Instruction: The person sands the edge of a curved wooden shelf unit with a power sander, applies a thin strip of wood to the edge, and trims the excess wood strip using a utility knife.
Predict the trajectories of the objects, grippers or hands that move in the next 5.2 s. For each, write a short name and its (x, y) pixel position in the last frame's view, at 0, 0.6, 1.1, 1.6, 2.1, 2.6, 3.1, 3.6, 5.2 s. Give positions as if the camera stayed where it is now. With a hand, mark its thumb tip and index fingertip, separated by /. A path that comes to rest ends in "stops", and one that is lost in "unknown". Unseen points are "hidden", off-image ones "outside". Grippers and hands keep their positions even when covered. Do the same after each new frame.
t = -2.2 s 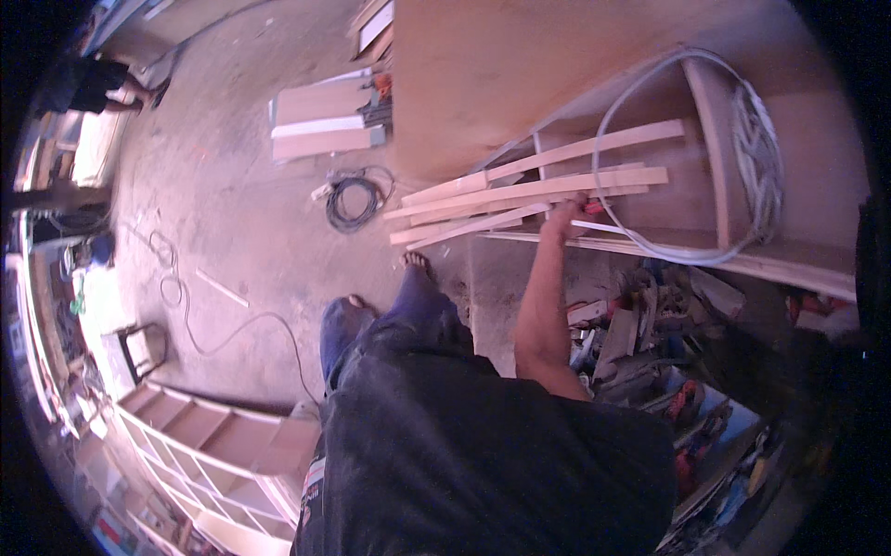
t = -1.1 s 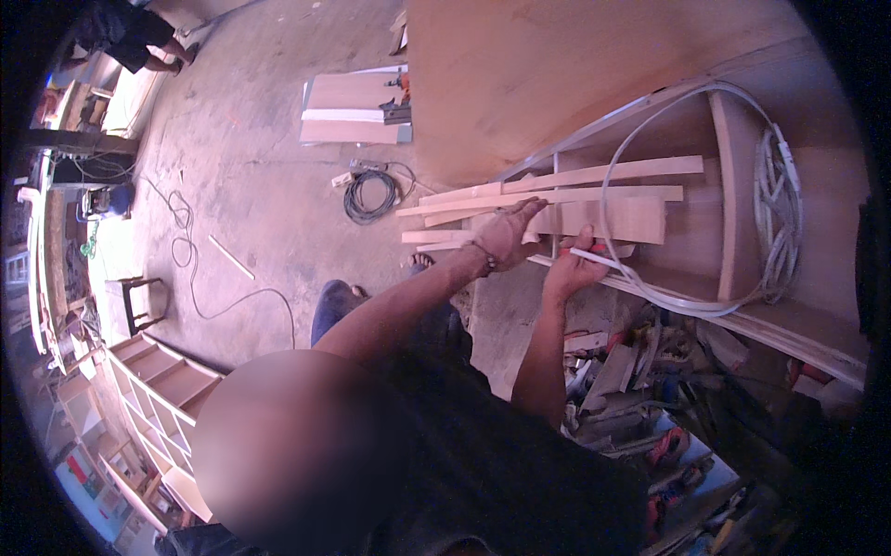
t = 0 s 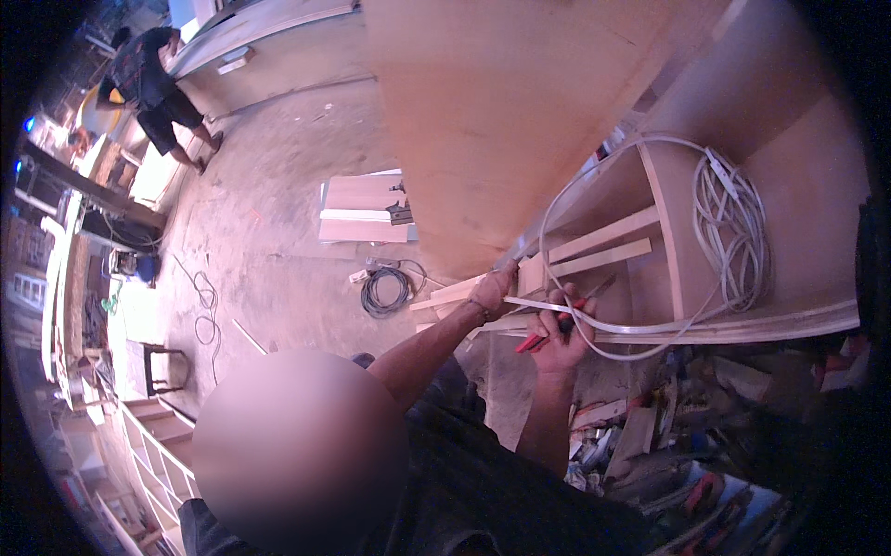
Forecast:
wide tan plywood strip: (512, 281) (413, 279) (189, 419) outside outside outside outside outside outside
red utility knife: (564, 317) (565, 314) (499, 357) (312, 450) (275, 498) outside outside outside outside
left hand: (521, 298)/(514, 266) (440, 306)/(436, 285) (113, 511)/(80, 437) outside outside outside outside outside outside
right hand: (592, 301)/(568, 282) (599, 295)/(578, 271) (490, 334)/(485, 337) (327, 461)/(288, 439) (289, 502)/(271, 501) outside outside outside outside

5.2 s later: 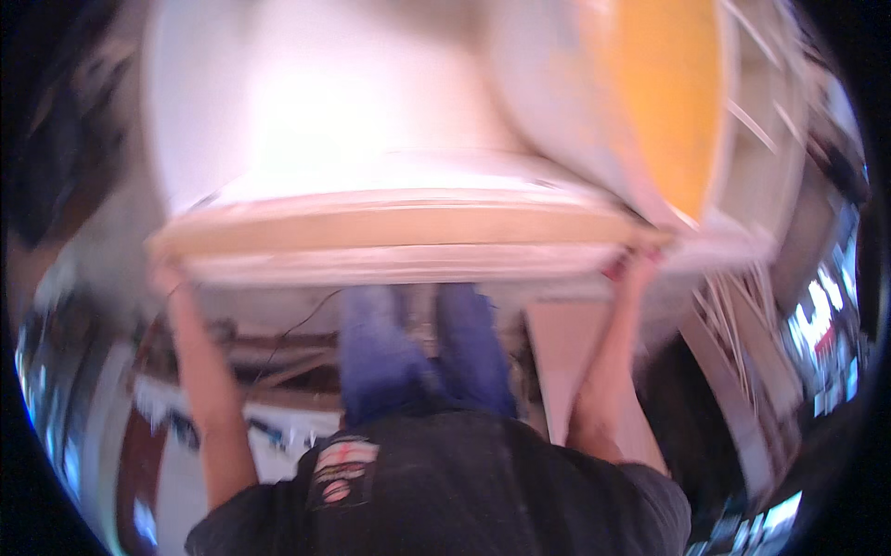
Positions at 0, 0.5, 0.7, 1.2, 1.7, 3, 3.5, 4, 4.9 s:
wide tan plywood strip: (411, 227) (341, 212) (338, 208) (247, 231) (200, 242) stops
red utility knife: (626, 261) (640, 254) (655, 262) (376, 210) (196, 201) stops
left hand: (163, 254)/(161, 247) (171, 241)/(172, 233) (179, 233)/(179, 225) (198, 248)/(195, 241) (196, 243)/(196, 239) stops
right hand: (636, 228)/(637, 236) (649, 226)/(648, 240) (670, 235)/(661, 249) (352, 216)/(372, 196) (195, 228)/(204, 207) stops

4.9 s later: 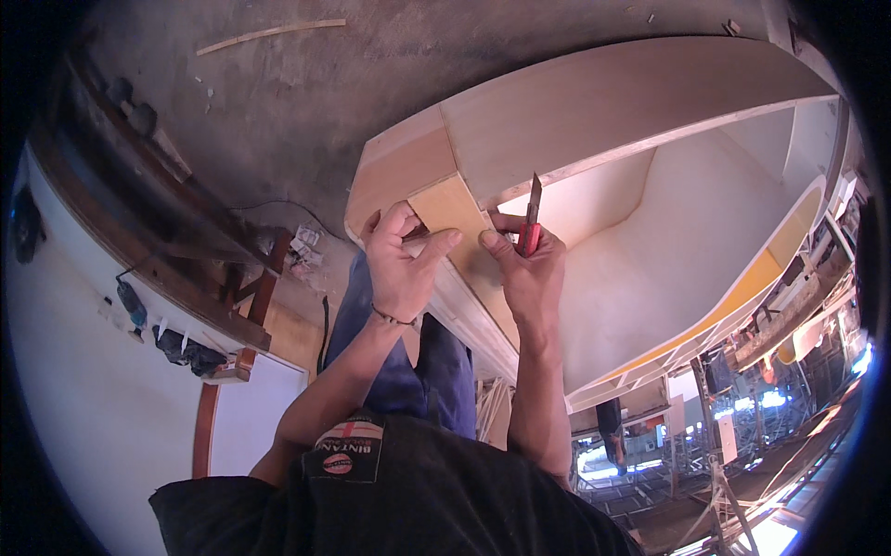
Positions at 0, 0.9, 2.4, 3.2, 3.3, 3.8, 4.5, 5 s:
wide tan plywood strip: (476, 259) (494, 298) (526, 340) (519, 313) (505, 297) (503, 306) (500, 305) (506, 323)
red utility knife: (530, 231) (550, 371) (532, 390) (573, 360) (550, 324) (494, 225) (496, 237) (512, 271)
left hand: (458, 235)/(436, 204) (461, 226)/(436, 168) (478, 271)/(450, 217) (508, 307)/(481, 244) (501, 304)/(469, 243) (502, 297)/(488, 233) (497, 303)/(485, 232) (490, 273)/(474, 239)
right hand: (485, 235)/(496, 226) (547, 366)/(544, 357) (544, 381)/(542, 382) (561, 376)/(566, 356) (541, 346)/(546, 323) (493, 256)/(506, 241) (500, 262)/(510, 252) (518, 295)/(524, 286)

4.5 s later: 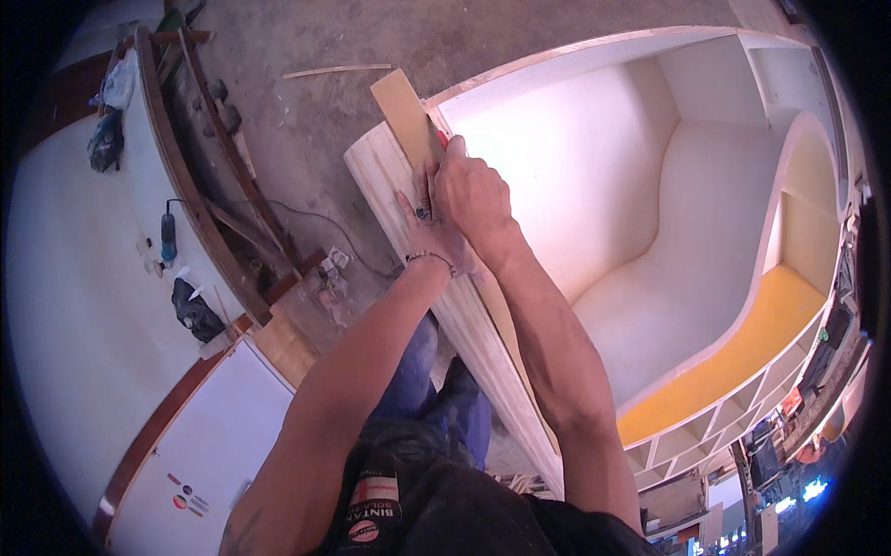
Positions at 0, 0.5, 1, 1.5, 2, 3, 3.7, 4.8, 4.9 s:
wide tan plywood strip: (476, 270) (480, 286) (478, 260) (487, 273) (478, 256) (481, 286) (478, 278) (472, 251) (478, 252)
red utility knife: (441, 139) (468, 192) (496, 250) (519, 295) (442, 126) (457, 168) (434, 126) (489, 245) (497, 259)
left hand: (475, 271)/(458, 182) (464, 227)/(437, 166) (478, 259)/(439, 166) (476, 271)/(435, 165) (477, 271)/(452, 175) (473, 240)/(445, 167) (474, 240)/(459, 195) (472, 251)/(433, 166) (479, 258)/(437, 165)
right hand: (446, 163)/(460, 163) (476, 221)/(485, 218) (500, 277)/(513, 272) (524, 319)/(534, 311) (443, 148)/(462, 147) (461, 192)/(475, 194) (439, 155)/(453, 153) (499, 275)/(506, 270) (508, 290)/(515, 285)

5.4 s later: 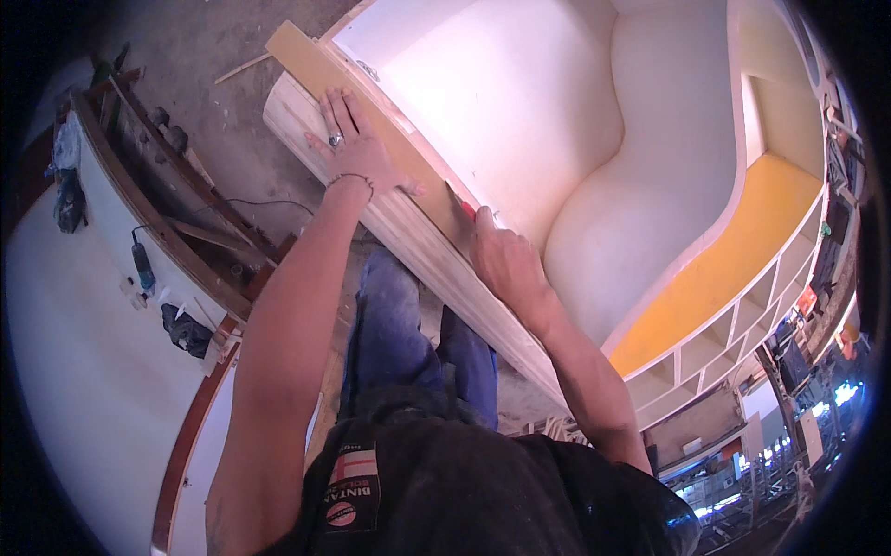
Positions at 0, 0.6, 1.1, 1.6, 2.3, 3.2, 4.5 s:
wide tan plywood strip: (432, 192) (446, 207) (447, 211) (459, 230) (461, 228) hidden hidden
red utility knife: (466, 210) (470, 206) (469, 212) (485, 230) (482, 219) (521, 281) (460, 205)
left hand: (416, 188)/(345, 95) (437, 206)/(394, 139) (451, 216)/(386, 140) stops
right hand: (482, 239)/(490, 232) (485, 233)/(493, 227) (485, 236)/(491, 233) (499, 258)/(507, 247) (491, 243)/(502, 232) (535, 301)/(538, 296) (473, 229)/(481, 221)

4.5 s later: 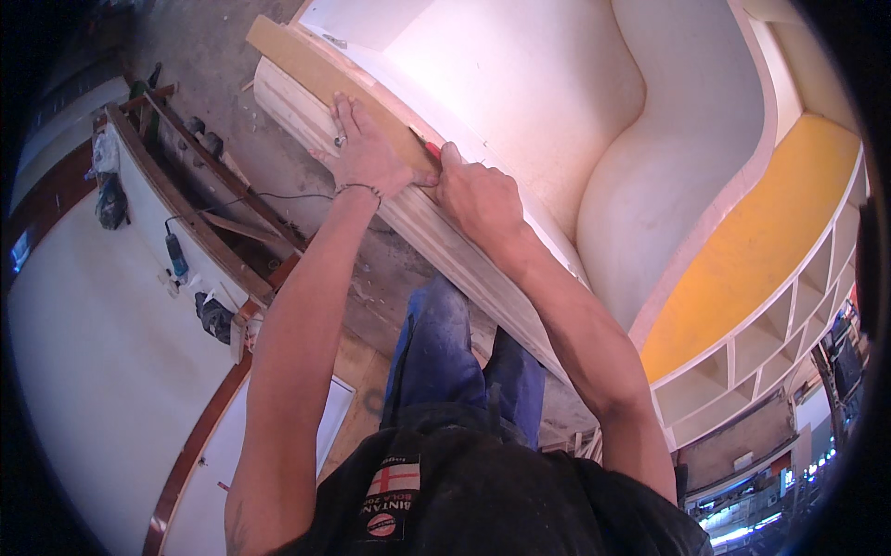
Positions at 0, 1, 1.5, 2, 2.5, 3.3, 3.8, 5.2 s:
wide tan plywood strip: hidden (463, 203) (474, 216) (474, 217) (467, 207) (466, 211) (475, 210) (505, 235)
red utility knife: (432, 149) (550, 277) (578, 312) (596, 334) (545, 245) (551, 279) (595, 330) (582, 368)
right hand: (449, 174)/(459, 166) (564, 304)/(569, 298) (591, 336)/(595, 329) (603, 345)/(608, 339) (553, 274)/(564, 266) (567, 305)/(572, 300) (604, 351)/(609, 347) (594, 348)/(588, 353)

